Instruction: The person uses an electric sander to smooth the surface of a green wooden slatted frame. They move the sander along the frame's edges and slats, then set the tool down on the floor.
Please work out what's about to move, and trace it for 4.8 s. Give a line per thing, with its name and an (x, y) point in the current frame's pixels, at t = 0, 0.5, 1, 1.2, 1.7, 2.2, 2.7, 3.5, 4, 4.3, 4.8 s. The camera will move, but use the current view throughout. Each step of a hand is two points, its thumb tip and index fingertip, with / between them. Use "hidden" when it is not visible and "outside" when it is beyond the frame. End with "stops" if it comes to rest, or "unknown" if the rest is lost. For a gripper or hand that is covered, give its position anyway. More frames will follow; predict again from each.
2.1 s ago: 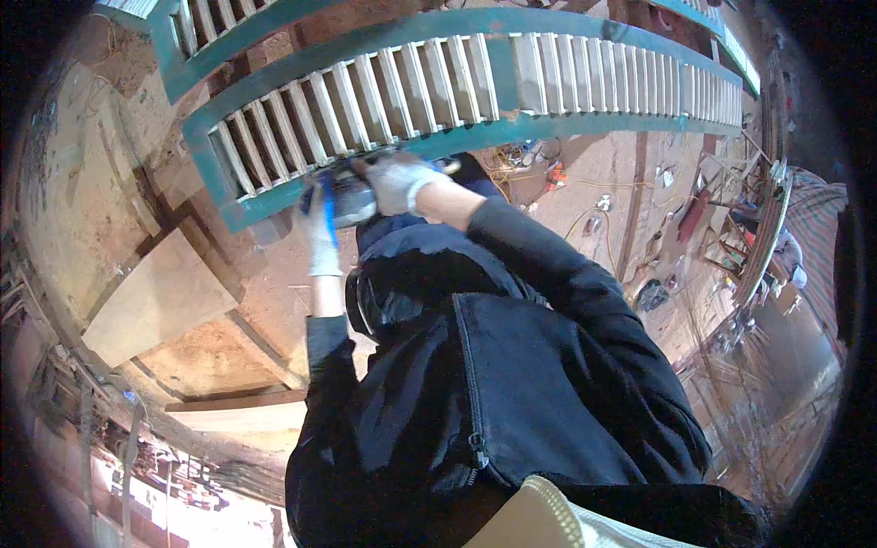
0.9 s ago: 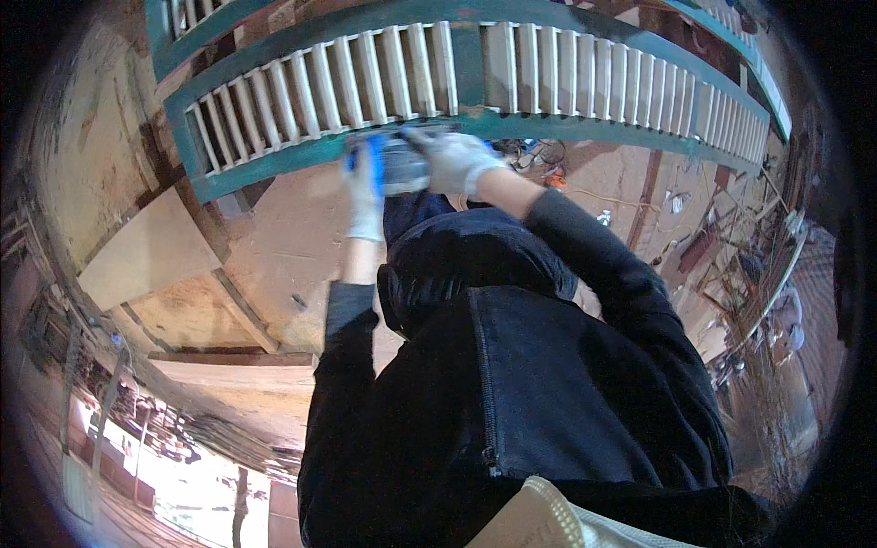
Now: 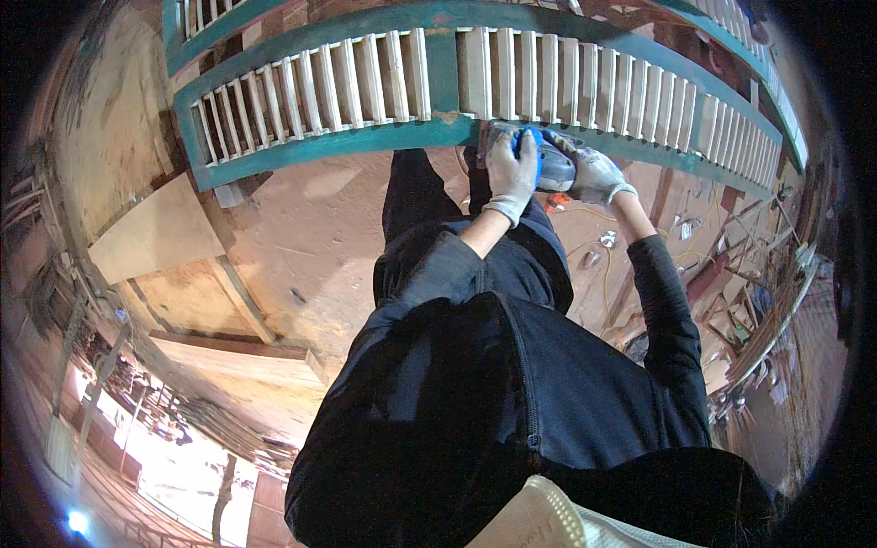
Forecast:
blue and gray electric sander: (545, 162) (494, 164) (475, 61) (470, 39) (471, 124) (478, 53) (479, 65) (480, 75) (639, 165) (655, 187) (568, 188)
left hand: (525, 133)/(520, 131) (525, 140)/(512, 135) (508, 36)/(486, 27) outside (513, 102)/(501, 107) outside/(492, 4) (514, 13)/(501, 4) (437, 30)/(432, 20) (474, 154)/(482, 157) (288, 120)/(291, 155) (303, 176)/(297, 178)
right hand: (561, 183)/(549, 135) (489, 211)/(521, 172) (448, 95)/(486, 80) (441, 61)/(471, 43) (457, 162)/(491, 142) (453, 80)/(479, 63) (449, 89)/(488, 70) (463, 102)/(504, 79) (616, 191)/(625, 177) (630, 197)/(649, 189) (544, 224)/(560, 209)

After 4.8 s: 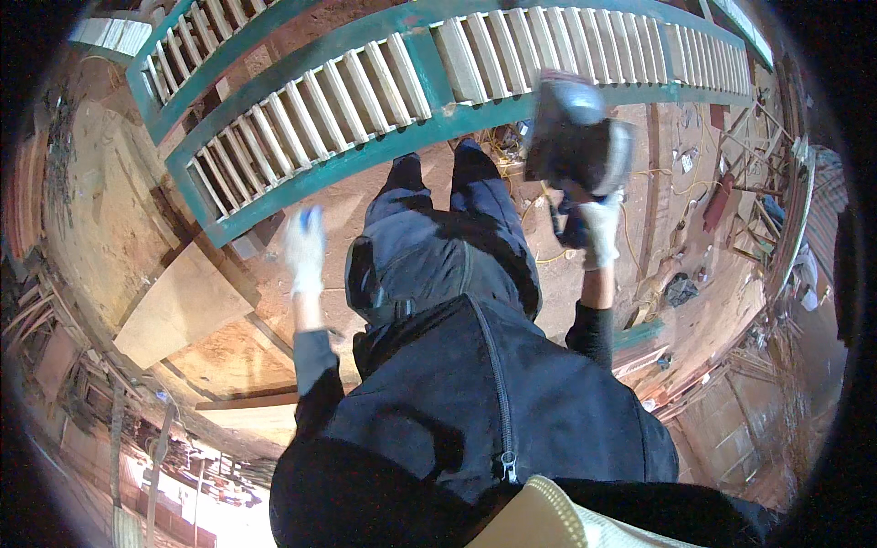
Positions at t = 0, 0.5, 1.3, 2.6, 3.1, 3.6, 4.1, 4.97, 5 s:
blue and gray electric sander: (575, 144) (483, 127) (451, 57) (460, 113) (465, 59) (464, 51) (458, 53) (476, 121) (474, 128)
left hand: (318, 209)/(312, 213) (506, 117)/(483, 98) (475, 28)/(446, 16) (481, 98)/(465, 83) (490, 28)/(473, 20) (484, 10)/(468, 7) (484, 21)/(467, 13) (501, 90)/(483, 80) (505, 109)/(488, 98)
right hand: (565, 184)/(574, 166) (472, 175)/(512, 133) (436, 89)/(461, 65) (457, 170)/(493, 122) (464, 97)/(492, 66) (486, 79)/(510, 61) (462, 89)/(489, 66) (478, 158)/(499, 132) (483, 176)/(501, 151)

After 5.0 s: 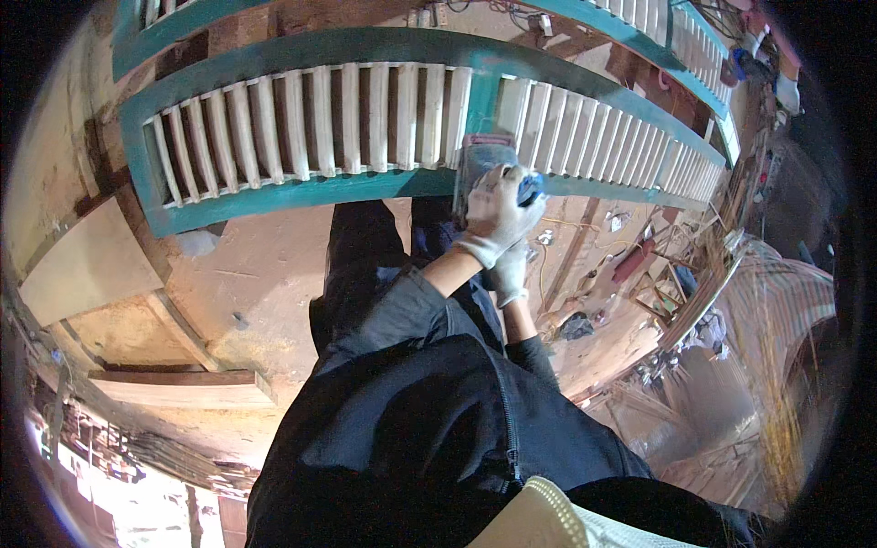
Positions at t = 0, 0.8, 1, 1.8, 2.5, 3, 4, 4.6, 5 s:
blue and gray electric sander: (496, 189) (493, 184) (496, 167) (491, 211) (495, 203) (508, 200) (503, 209) (497, 200) (506, 196)
left hand: (544, 196)/(532, 178) (539, 191)/(528, 174) (545, 167)/(532, 148) (535, 215)/(525, 201) (526, 200)/(511, 190) (530, 191)/(511, 190) (546, 203)/(530, 197) (536, 197)/(522, 195) (525, 187)/(508, 188)
right hand: (480, 232)/(503, 211) (474, 222)/(497, 203) (473, 200)/(505, 180) (479, 247)/(493, 234) (496, 241)/(513, 200) (520, 231)/(530, 190) (506, 249)/(513, 226) (506, 246)/(520, 223) (518, 230)/(527, 181)

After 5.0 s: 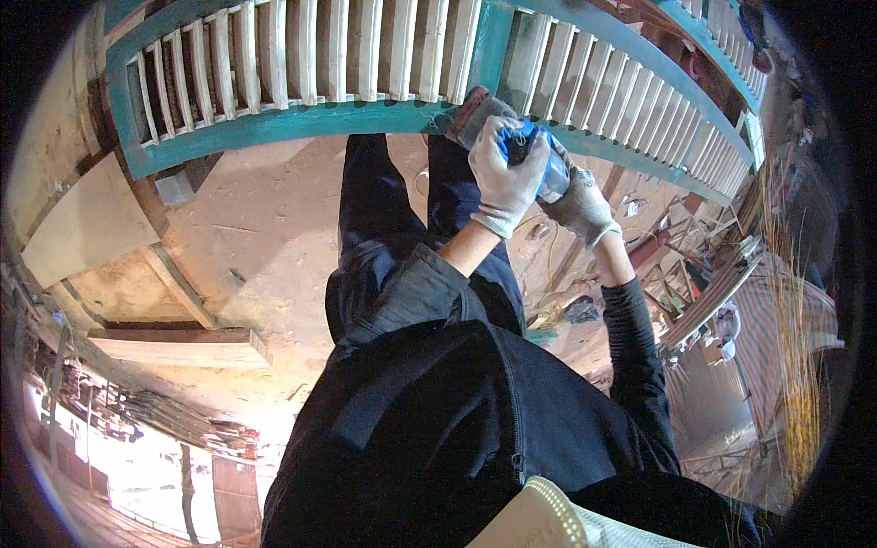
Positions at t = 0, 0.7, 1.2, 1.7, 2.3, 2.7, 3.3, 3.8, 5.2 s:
blue and gray electric sander: (518, 148) (525, 159) (551, 59) (538, 68) (544, 38) (541, 58) outside outside (126, 25)
left hand: (542, 135)/(521, 135) (581, 156)/(561, 139) (601, 70)/(586, 16) (594, 87)/(575, 33) (598, 49)/outside (596, 64)/(562, 20) outside outside (106, 20)/(110, 17)
right hand: (530, 191)/(544, 138) (522, 208)/(537, 186) (538, 111)/(554, 89) (530, 130)/(547, 109) (545, 105)/(555, 84) (553, 123)/(556, 96) outside outside (107, 42)/(112, 23)

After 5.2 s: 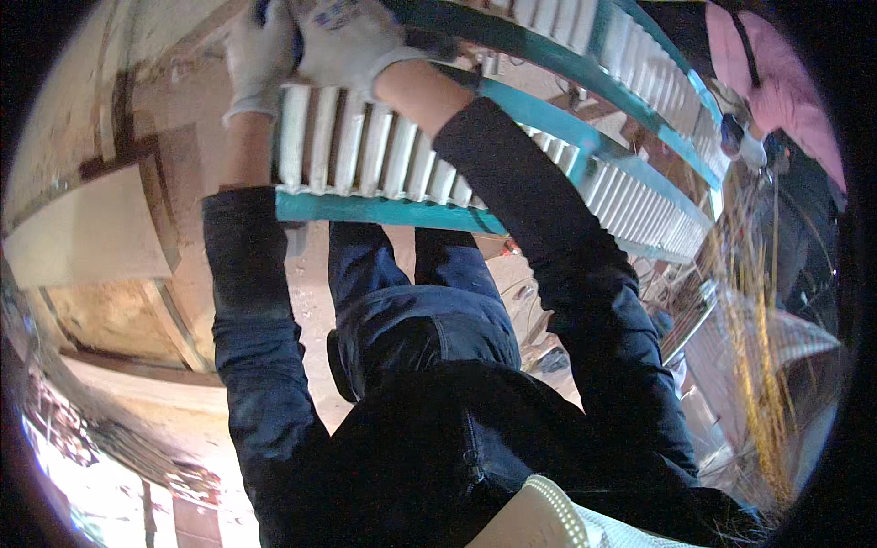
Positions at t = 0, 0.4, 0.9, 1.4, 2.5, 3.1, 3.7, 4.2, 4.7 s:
blue and gray electric sander: (302, 34) (506, 75) (587, 121) (440, 51) (535, 90) (262, 42) (299, 29) (386, 34) (570, 106)
left hand: (269, 4)/(259, 2) (496, 25)/(483, 20) (626, 113)/(613, 100) (451, 24)/(435, 11) (578, 73)/(560, 60) (228, 6)/(233, 1) outside outside (608, 98)/(595, 83)
right hand: (298, 45)/(299, 21) (485, 91)/(499, 36) (601, 142)/(612, 98) (420, 83)/(438, 29) (551, 112)/(563, 66) (236, 60)/(238, 13) (293, 49)/outside (380, 39)/outside (576, 127)/(595, 84)

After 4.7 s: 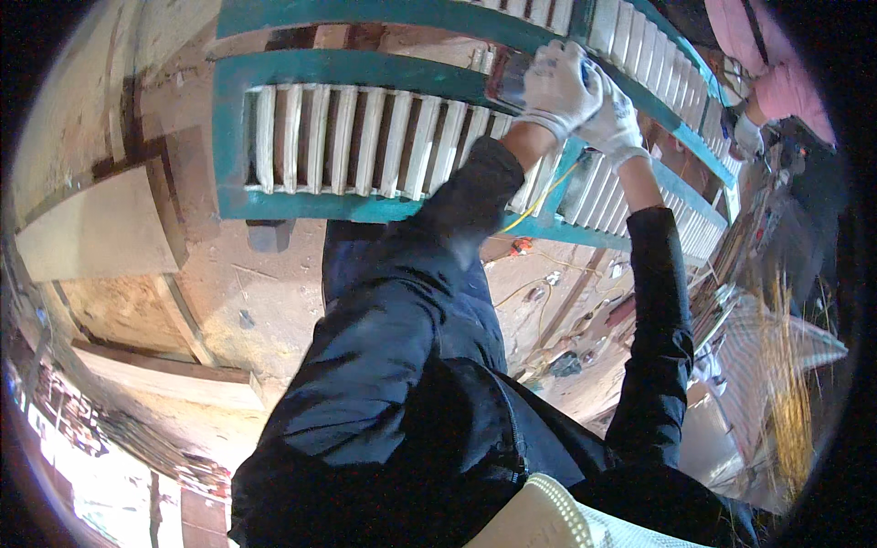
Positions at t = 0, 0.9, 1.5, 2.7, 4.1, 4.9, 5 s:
blue and gray electric sander: (551, 88) (434, 50) (613, 126) (556, 73) (554, 253) (406, 219) (447, 222)
left hand: (591, 75)/(575, 60) (366, 7)/(352, 0) (604, 112)/(592, 104) (511, 32)/(497, 34) (570, 250)/(558, 240) (347, 196)/(347, 185) (392, 200)/(392, 192)
right hand: (561, 111)/(577, 63) (423, 68)/(417, 46) (607, 137)/(619, 121) (573, 110)/(578, 102) (554, 267)/(567, 236) (395, 241)/(389, 219) (440, 245)/(435, 223)

